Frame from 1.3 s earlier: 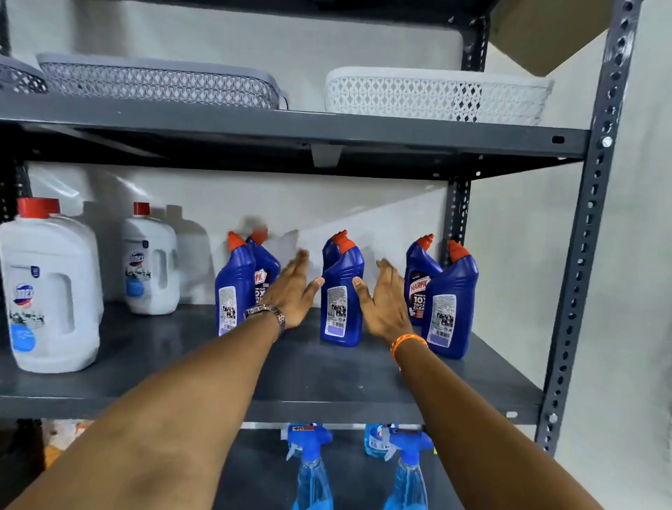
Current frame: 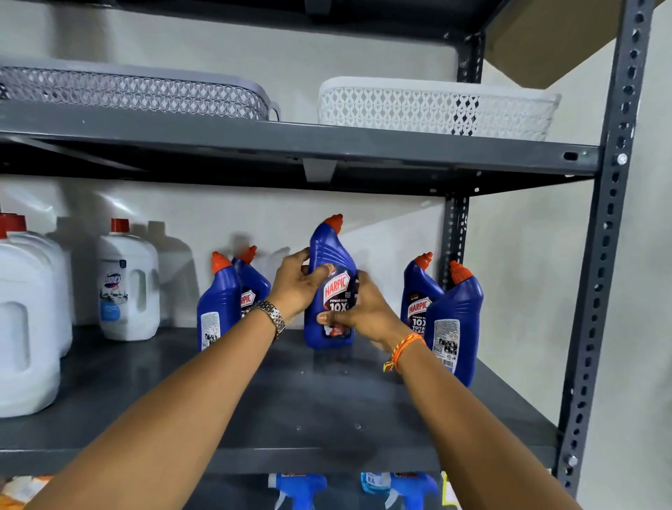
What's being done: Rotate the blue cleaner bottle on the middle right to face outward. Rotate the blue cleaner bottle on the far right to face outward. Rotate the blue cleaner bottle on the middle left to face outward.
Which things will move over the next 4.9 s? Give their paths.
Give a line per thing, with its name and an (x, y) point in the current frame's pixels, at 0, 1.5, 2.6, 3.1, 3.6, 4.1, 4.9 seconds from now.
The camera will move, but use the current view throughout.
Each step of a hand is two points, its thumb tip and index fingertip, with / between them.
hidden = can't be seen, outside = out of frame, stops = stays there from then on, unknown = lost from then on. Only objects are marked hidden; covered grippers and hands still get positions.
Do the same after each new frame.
blue Harpic cleaner bottle: (331, 288) (328, 316) stops
blue Harpic cleaner bottle: (454, 328) (449, 328) (441, 313) (441, 325) stops
blue Harpic cleaner bottle: (218, 309) (218, 309) (218, 309) (218, 309) (218, 309) (225, 319) (221, 291)
left hand: (328, 269)/(327, 260) (426, 325)/(433, 323) (449, 302)/(444, 296) (434, 316)/(417, 299) (197, 309)/(188, 296) (207, 312)/(210, 306) (220, 280)/(225, 270)
right hand: (319, 321)/(341, 282) (434, 365)/(446, 345) (437, 349)/(451, 325) (441, 366)/(461, 334) (279, 363)/(300, 320) (218, 367)/(236, 344) (226, 331)/(242, 304)

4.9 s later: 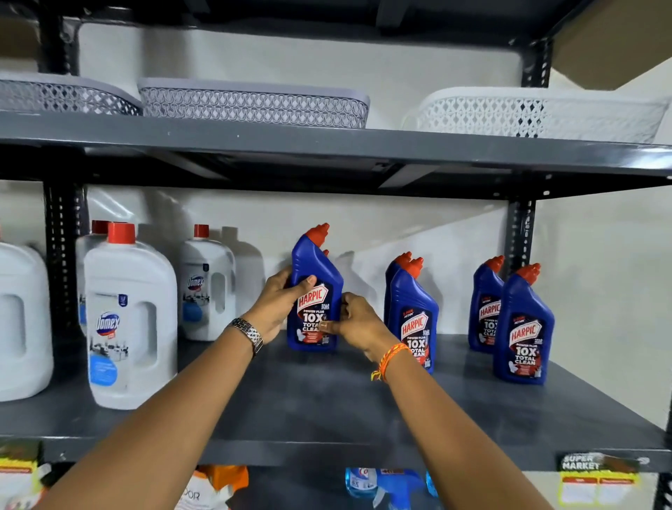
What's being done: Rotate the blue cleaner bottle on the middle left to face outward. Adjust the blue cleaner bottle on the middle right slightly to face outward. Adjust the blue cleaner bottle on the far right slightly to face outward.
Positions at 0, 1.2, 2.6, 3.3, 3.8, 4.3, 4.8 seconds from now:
blue Harpic cleaner bottle: (413, 319) (413, 319) (417, 331) (427, 352) stops
blue Harpic cleaner bottle: (523, 330) (523, 330) (523, 330) (523, 330) (523, 330) (524, 330) (551, 351)
blue Harpic cleaner bottle: (314, 293) (312, 338) (310, 346) stops
left hand: (316, 282)/(315, 274) (295, 367)/(292, 357) (404, 344)/(399, 341) (412, 367)/(401, 356) (418, 362)/(393, 329) (524, 334)/(503, 331) (548, 361)/(531, 359)
right hand: (320, 332)/(328, 307) (324, 380)/(332, 355) (429, 360)/(429, 346) (442, 383)/(444, 362) (467, 368)/(470, 342) (532, 330)/(521, 330) (569, 352)/(548, 348)

